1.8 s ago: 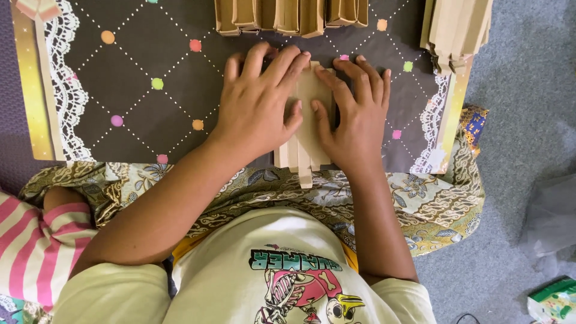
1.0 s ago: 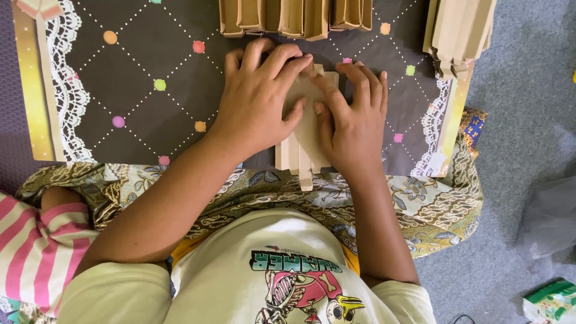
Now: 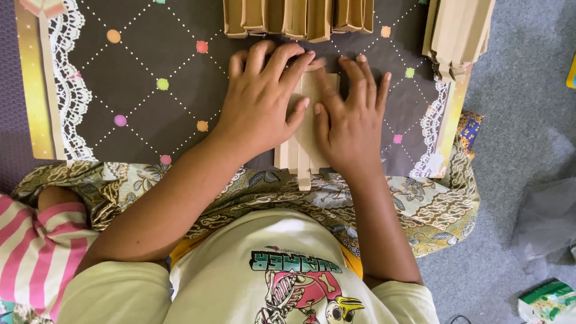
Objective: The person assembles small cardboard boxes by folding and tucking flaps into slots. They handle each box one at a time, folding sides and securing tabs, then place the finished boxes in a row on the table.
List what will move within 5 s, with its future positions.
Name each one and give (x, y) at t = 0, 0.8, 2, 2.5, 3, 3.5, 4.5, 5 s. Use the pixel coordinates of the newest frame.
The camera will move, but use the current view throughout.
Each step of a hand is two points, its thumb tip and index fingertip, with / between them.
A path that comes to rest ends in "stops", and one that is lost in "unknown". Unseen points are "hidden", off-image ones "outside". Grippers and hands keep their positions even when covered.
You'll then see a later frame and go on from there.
small brown cardboard box: (307, 125) (343, 98) (307, 142) (311, 144) (307, 147) stops
left hand: (307, 100)/(311, 57) (284, 98)/(290, 64) (301, 108)/(302, 105) (302, 117)/(301, 96) (301, 99)/(299, 95) (294, 100)/(307, 95) (300, 107)/(310, 107) (297, 103)/(316, 93)
right hand: (320, 101)/(320, 72) (385, 88)/(428, 66) (315, 112)/(319, 98) (316, 113)/(316, 103) (316, 110)/(310, 106) (315, 109)/(315, 107) (319, 110)/(323, 104) (319, 109)/(324, 81)

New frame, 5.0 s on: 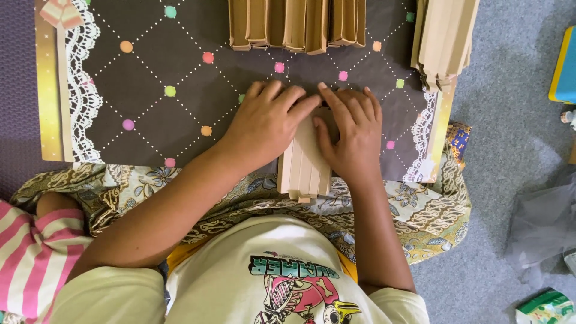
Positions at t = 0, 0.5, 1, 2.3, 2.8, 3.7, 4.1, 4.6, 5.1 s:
small brown cardboard box: (307, 151) (309, 150) (330, 124) (321, 104) (336, 94) (298, 101) (289, 101) (293, 103) (297, 106)
left hand: (297, 110)/(315, 101) (314, 121)/(326, 83) (304, 123)/(314, 99) (272, 73)/(277, 69) (281, 95)/(278, 31) (300, 98)/(301, 75) (287, 102)/(306, 64) (290, 107)/(301, 60) (296, 103)/(314, 60)
right hand: (317, 116)/(322, 90) (319, 110)/(330, 108) (384, 101)/(384, 100) (368, 107)/(380, 96) (378, 103)/(388, 99) (314, 133)/(327, 117) (303, 146)/(308, 116) (295, 156)/(300, 115) (296, 149)/(299, 112)

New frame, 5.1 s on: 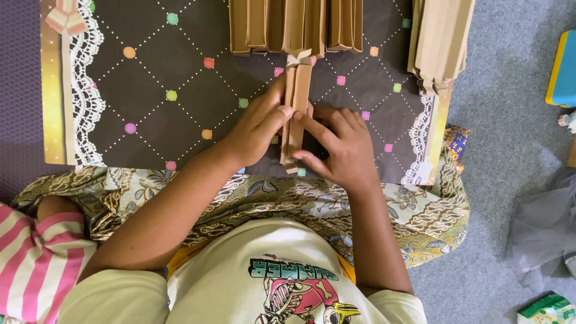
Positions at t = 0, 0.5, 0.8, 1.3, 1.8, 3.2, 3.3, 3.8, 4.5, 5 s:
small brown cardboard box: (296, 111) (304, 117) (303, 120) (299, 138) (297, 139) (297, 138) (298, 138) (297, 142) (290, 142) (292, 147)
left hand: (295, 107)/(312, 66) (305, 114)/(319, 92) (311, 110)/(326, 93) (313, 128)/(317, 140) (311, 132)/(305, 150) (308, 131)/(302, 149) (307, 132)/(301, 149) (309, 137)/(300, 154) (309, 126)/(305, 145) (310, 122)/(318, 130)
right hand: (295, 152)/(298, 116) (303, 142)/(305, 124) (298, 149)/(305, 120) (329, 128)/(338, 85) (344, 117)/(334, 107) (343, 118)/(336, 109) (343, 117)/(335, 108) (339, 123)/(345, 94) (323, 130)/(329, 113) (325, 119)/(328, 111)

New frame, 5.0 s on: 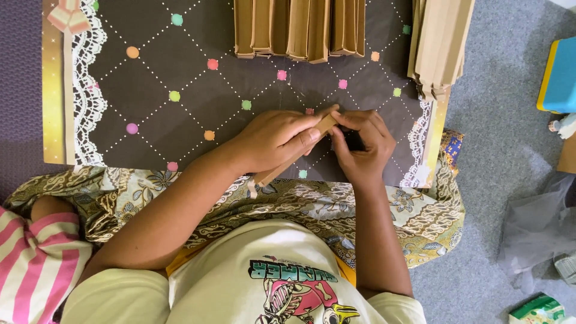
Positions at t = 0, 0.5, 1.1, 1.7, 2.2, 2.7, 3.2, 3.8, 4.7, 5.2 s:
small brown cardboard box: (296, 148) (309, 142) (332, 134) (320, 147) (315, 146) (315, 147) (317, 151) (321, 150) (316, 91) (320, 102)
left hand: (315, 124)/(322, 132) (306, 124)/(335, 102) (330, 143)/(321, 144) (321, 143)/(314, 153) (313, 135)/(305, 155) (314, 132)/(303, 157) (326, 135)/(307, 157) (319, 134)/(307, 152) (292, 90)/(287, 66) (299, 99)/(295, 93)
right hand: (329, 122)/(332, 113) (352, 116)/(346, 114) (331, 135)/(354, 120) (362, 129)/(358, 111) (360, 123)/(360, 108) (357, 126)/(379, 103) (345, 123)/(351, 107) (354, 120)/(358, 118) (346, 115)/(361, 94) (353, 108)/(360, 105)

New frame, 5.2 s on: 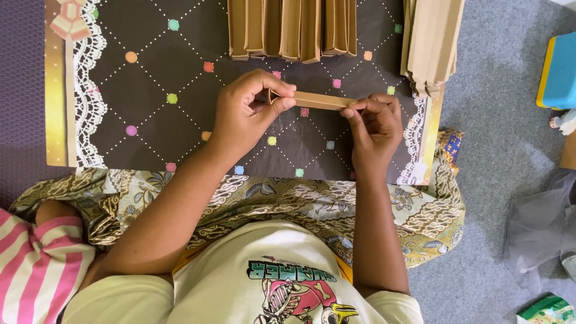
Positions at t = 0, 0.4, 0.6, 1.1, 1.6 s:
left hand: (293, 98)/(288, 93) (302, 108)/(303, 103) (299, 108)/(302, 104) (291, 103)/(307, 76) (242, 119)/(244, 84)
right hand: (347, 106)/(353, 103) (329, 115)/(340, 106) (328, 115)/(335, 109) (352, 105)/(356, 89) (350, 119)/(356, 87)

